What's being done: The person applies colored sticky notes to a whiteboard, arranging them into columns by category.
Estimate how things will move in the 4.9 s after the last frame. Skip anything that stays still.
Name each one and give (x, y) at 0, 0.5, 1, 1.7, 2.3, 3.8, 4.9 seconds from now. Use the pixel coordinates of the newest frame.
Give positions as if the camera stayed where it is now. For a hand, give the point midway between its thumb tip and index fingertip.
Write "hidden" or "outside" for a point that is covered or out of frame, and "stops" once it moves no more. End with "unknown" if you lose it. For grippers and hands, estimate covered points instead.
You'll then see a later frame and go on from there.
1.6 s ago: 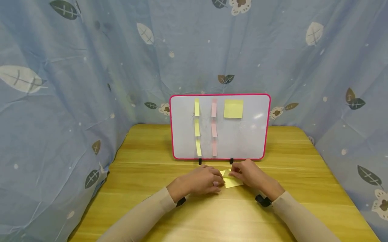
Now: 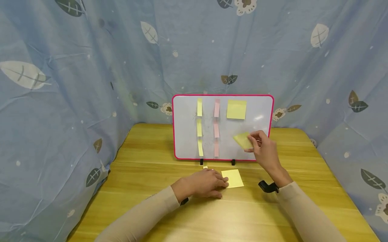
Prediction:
yellow square sticky note: (244, 141) (242, 131) (240, 128) (238, 127) (235, 126) (234, 130) (233, 130)
left hand: (224, 192) (224, 190) (225, 178) (223, 126) (226, 104) (228, 107) (227, 108)
right hand: (247, 138) (243, 137) (240, 135) (238, 133) (235, 132) (229, 135) (228, 136)

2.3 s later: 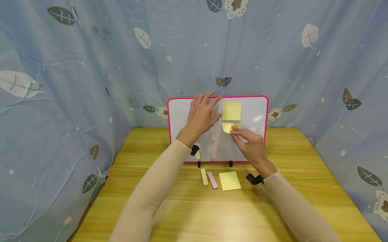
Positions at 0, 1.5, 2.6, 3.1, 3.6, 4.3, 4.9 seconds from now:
left hand: (220, 105) (223, 109) (222, 109) (222, 110) (222, 110) (225, 131) (225, 163)
right hand: (230, 133) (224, 136) (224, 137) (235, 134) (235, 134) (236, 144) (230, 156)

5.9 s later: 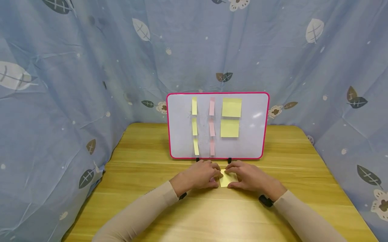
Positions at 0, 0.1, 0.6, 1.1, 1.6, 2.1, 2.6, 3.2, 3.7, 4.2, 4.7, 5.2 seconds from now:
yellow square sticky note: (227, 178) (227, 178) (227, 178) (227, 175) (227, 172) (228, 170) (228, 169) (229, 166) (234, 161) (250, 144) (235, 145) (232, 145)
right hand: (225, 181) (225, 181) (226, 182) (226, 181) (228, 176) (229, 171) (229, 168) (231, 163) (238, 158) (253, 147) (238, 151) (233, 153)

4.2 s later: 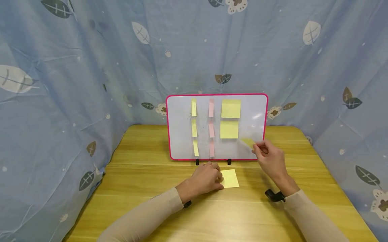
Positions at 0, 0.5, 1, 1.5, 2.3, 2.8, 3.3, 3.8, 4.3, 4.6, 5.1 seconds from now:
yellow square sticky note: (249, 145) (234, 145) (231, 146) (229, 146) (228, 147) stops
left hand: (221, 186) (221, 186) (222, 178) (219, 159) (220, 156) (219, 156) (217, 156) (217, 157) stops
right hand: (252, 147) (237, 152) (232, 154) (229, 153) (227, 153) (226, 154) (226, 155) (224, 156) (223, 157) stops

